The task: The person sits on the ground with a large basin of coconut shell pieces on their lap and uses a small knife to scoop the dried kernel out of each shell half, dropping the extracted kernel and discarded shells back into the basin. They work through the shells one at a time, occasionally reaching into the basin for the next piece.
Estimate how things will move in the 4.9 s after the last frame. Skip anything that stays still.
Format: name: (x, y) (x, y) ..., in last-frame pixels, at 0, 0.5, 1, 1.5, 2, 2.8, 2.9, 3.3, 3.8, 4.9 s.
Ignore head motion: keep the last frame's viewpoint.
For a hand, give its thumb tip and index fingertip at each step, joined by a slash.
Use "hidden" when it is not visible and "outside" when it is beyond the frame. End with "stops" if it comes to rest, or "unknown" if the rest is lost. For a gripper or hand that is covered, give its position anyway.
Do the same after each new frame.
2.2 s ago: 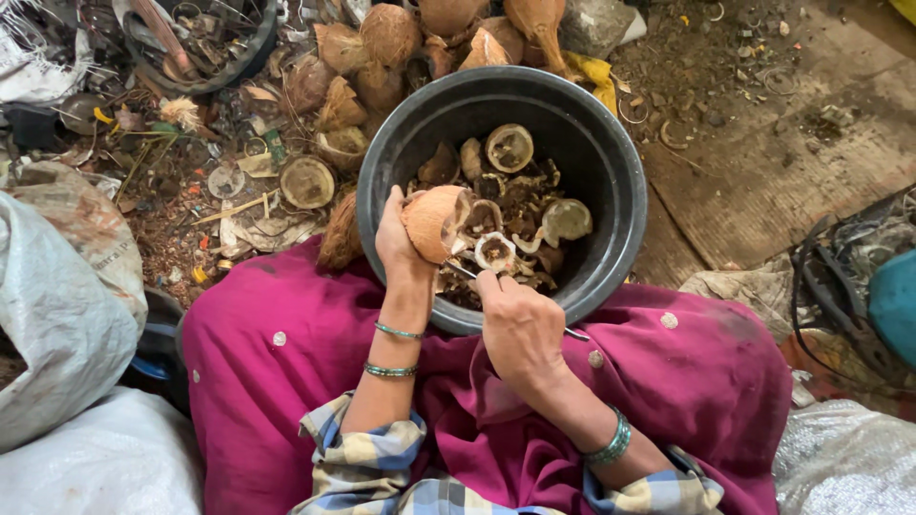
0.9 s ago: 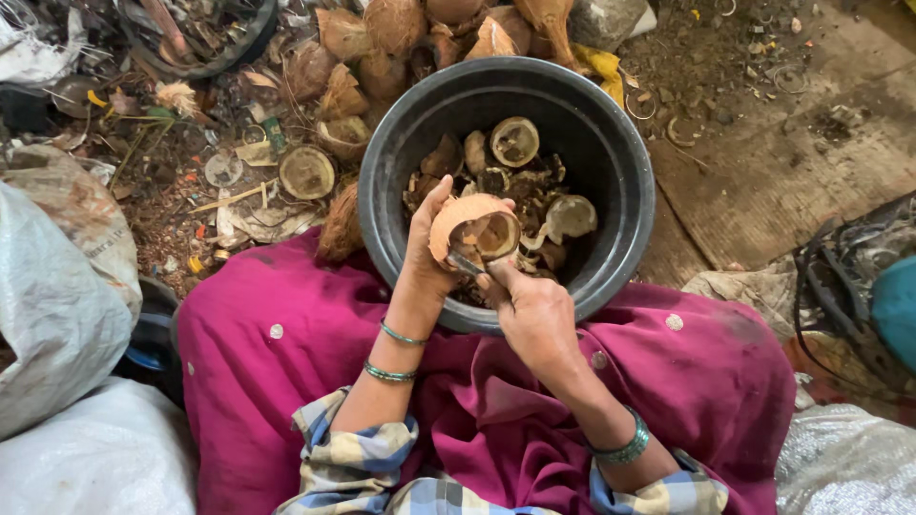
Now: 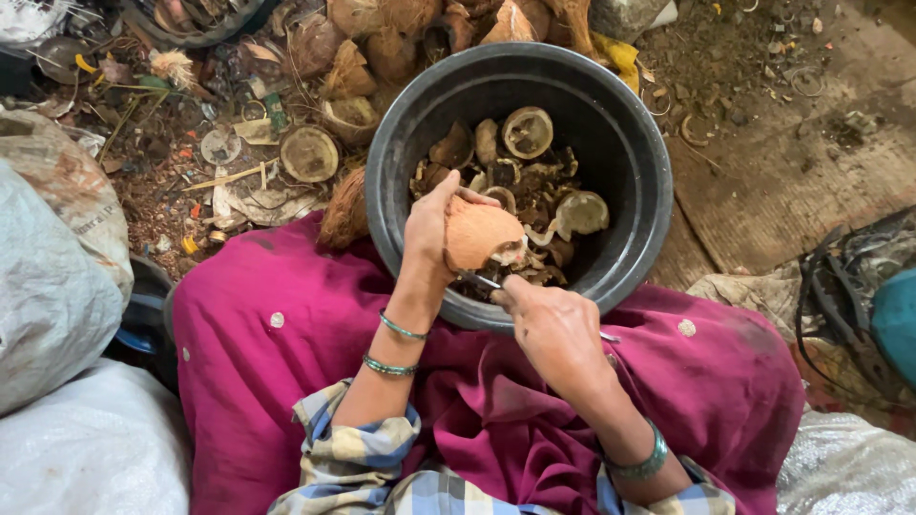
brown coconut shell half: (484, 237) (473, 212) (474, 213) (467, 219) (485, 230) (447, 198) (453, 200) (473, 222) (470, 213) (482, 233)
small metal knife: (491, 283) (485, 266) (493, 266) (503, 264) (499, 285) (470, 254) (471, 257) (495, 283) (488, 251) (511, 280)
left hand: (458, 173)/(486, 205) (422, 158)/(461, 181) (428, 160)/(456, 181) (431, 174)/(459, 182) (452, 173)/(479, 199) (401, 176)/(429, 169) (411, 173)/(437, 165) (440, 169)/(468, 190) (421, 177)/(452, 181) (455, 179)/(477, 196)
right hand: (503, 298)/(512, 298) (500, 282)/(502, 284) (504, 282)/(508, 282) (515, 275)/(525, 279) (516, 297)/(513, 297) (496, 273)/(490, 276) (496, 274)/(494, 278) (520, 296)/(511, 293) (502, 282)/(497, 280) (526, 292)/(538, 297)

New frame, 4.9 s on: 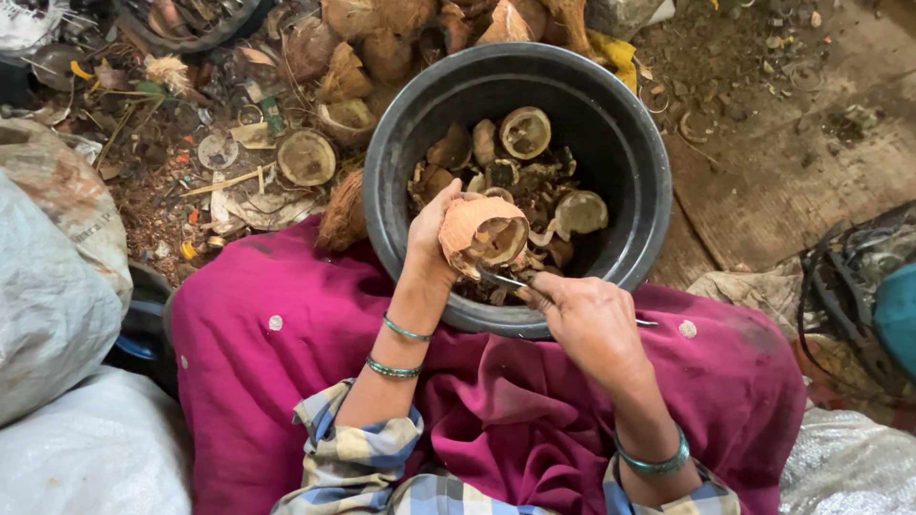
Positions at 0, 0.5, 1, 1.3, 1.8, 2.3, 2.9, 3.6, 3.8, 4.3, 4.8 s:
brown coconut shell half: (482, 235) (496, 254) (471, 228) (465, 224) (491, 257) (480, 240) (475, 244) (460, 230) (449, 222) (467, 241) (444, 212)
small metal knife: (512, 283) (513, 290) (500, 281) (493, 276) (514, 288) (498, 282) (494, 296) (491, 272) (471, 278) (492, 278) (470, 261)
left hand: (455, 181)/(478, 198) (476, 185)/(501, 218) (425, 174)/(456, 195) (427, 178)/(453, 189) (468, 185)/(487, 217) (446, 176)/(473, 204) (453, 184)/(468, 207) (420, 182)/(446, 199) (402, 185)/(430, 195) (431, 186)/(453, 205) (400, 191)/(432, 179)
right hand: (528, 295)/(541, 300) (529, 309)/(524, 311) (505, 304)/(502, 303) (516, 294)/(518, 298) (523, 315)/(515, 312) (497, 311)/(496, 311) (522, 310)/(512, 305) (491, 300)/(487, 294) (496, 296)/(490, 293) (494, 307)/(490, 301) (493, 280)/(490, 280)

